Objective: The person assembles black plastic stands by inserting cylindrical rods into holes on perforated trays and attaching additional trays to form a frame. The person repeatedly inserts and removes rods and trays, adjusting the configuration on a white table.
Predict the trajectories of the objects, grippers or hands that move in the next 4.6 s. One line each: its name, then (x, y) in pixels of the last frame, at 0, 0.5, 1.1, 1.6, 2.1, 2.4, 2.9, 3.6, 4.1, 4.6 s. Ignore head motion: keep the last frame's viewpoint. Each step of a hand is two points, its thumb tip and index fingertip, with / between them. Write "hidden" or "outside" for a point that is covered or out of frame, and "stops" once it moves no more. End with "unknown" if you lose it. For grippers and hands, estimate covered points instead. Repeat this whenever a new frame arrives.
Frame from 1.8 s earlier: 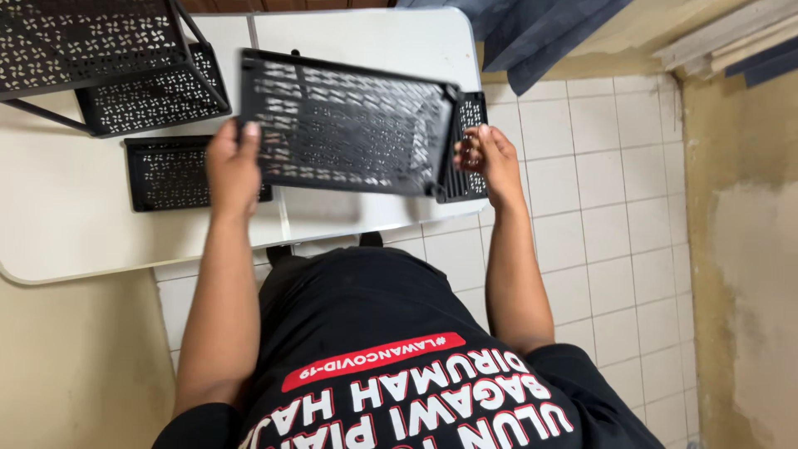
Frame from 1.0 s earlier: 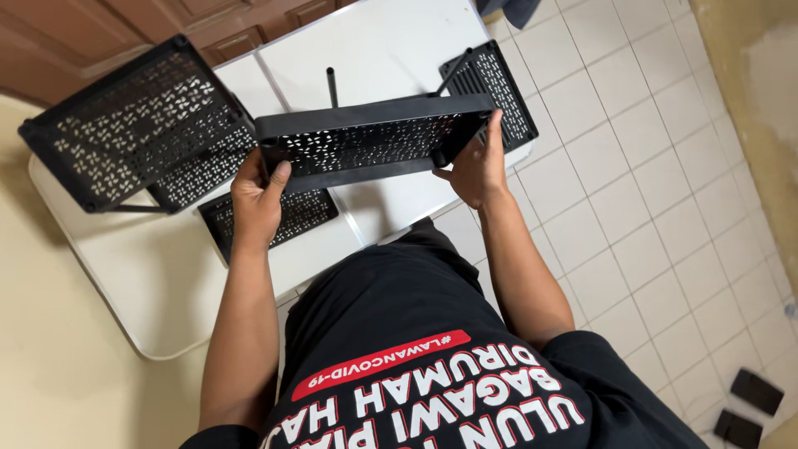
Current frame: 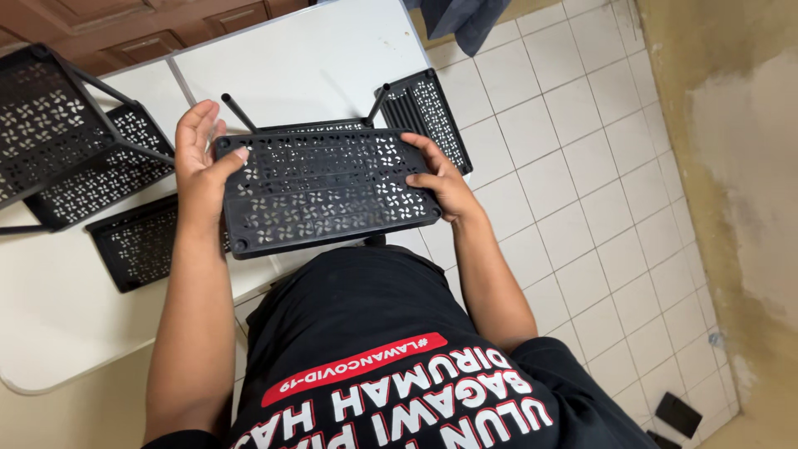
black perforated plastic tray: (328, 191) (317, 199) (311, 200) (315, 197) (316, 199) (320, 197) (327, 202) (325, 197) stops
left hand: (244, 154)/(209, 101) (229, 178)/(219, 164) (219, 172)/(224, 167) (223, 172)/(219, 153) (248, 185)/(220, 162) (254, 181)/(231, 159) (256, 179)/(241, 160) (256, 173)/(242, 155) (254, 170)/(242, 154) (253, 170)/(252, 162)
right hand: (410, 184)/(403, 138) (391, 170)/(385, 134) (383, 163)/(387, 132) (393, 151)/(388, 144) (389, 156)/(384, 151) (392, 157)/(387, 151) (398, 166)/(394, 160) stops

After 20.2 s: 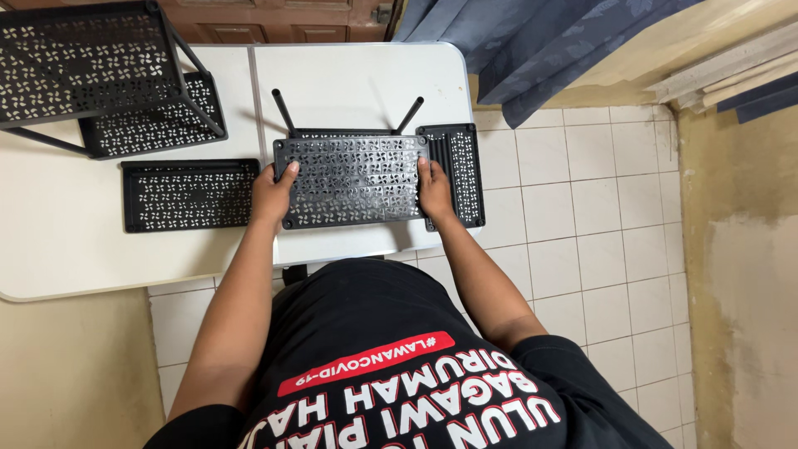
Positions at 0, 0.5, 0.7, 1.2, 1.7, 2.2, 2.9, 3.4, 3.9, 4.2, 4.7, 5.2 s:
black perforated plastic tray: (350, 181) (353, 186) (352, 186) (352, 181) (353, 172) (350, 144) (347, 119) (349, 120) (347, 119) stops
left hand: (296, 165)/(296, 171) (289, 176)/(287, 168) (284, 177)/(281, 171) (294, 201)/(299, 203) (292, 185)/(296, 184) (283, 172)/(282, 166) (274, 146)/(268, 138) (276, 147)/(281, 147) (272, 144)/(278, 140) (272, 147)/(276, 144) (272, 139)/(278, 141) (271, 141)/(248, 128)
right hand: (422, 158)/(417, 167) (424, 165)/(418, 171) (423, 165)/(420, 167) (422, 160)/(416, 162) (417, 160)/(421, 161) (424, 132)/(424, 131) (418, 111)/(421, 109) (419, 113)/(421, 111) (419, 119)/(419, 115) (417, 118)/(416, 113) (417, 125)/(414, 119) (418, 138)/(411, 132)

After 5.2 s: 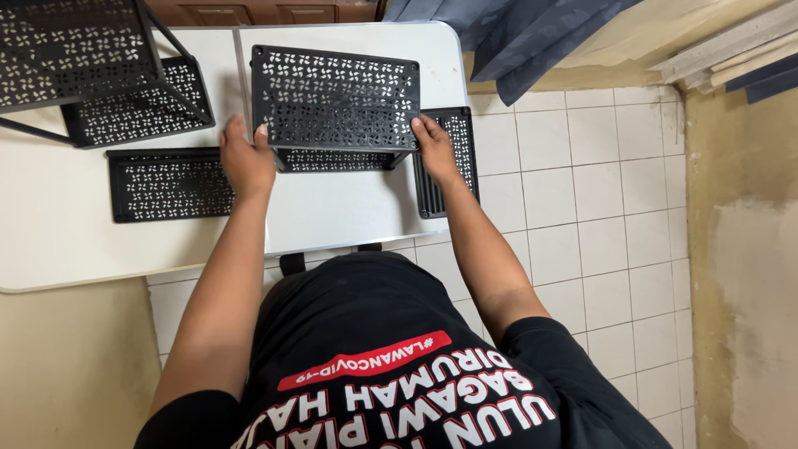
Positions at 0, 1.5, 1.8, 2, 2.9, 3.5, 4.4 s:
black perforated plastic tray: (335, 100) (296, 94) (282, 95) (277, 101) (276, 104) (273, 86) (274, 94)
black perforated tray with upright rods: (337, 155) (385, 122) (374, 128) (362, 137) (352, 155) (340, 170) (348, 200)
left hand: (262, 127)/(237, 113) (338, 152)/(364, 104) (326, 155)/(345, 108) (317, 157)/(346, 114) (299, 165)/(331, 127) (341, 128)/(346, 70) (301, 135)/(320, 72)
right hand: (415, 121)/(408, 115) (362, 152)/(361, 155) (346, 154)/(344, 153) (342, 158)/(342, 160) (351, 92)/(352, 85) (340, 104)/(346, 117) (325, 110)/(339, 115)

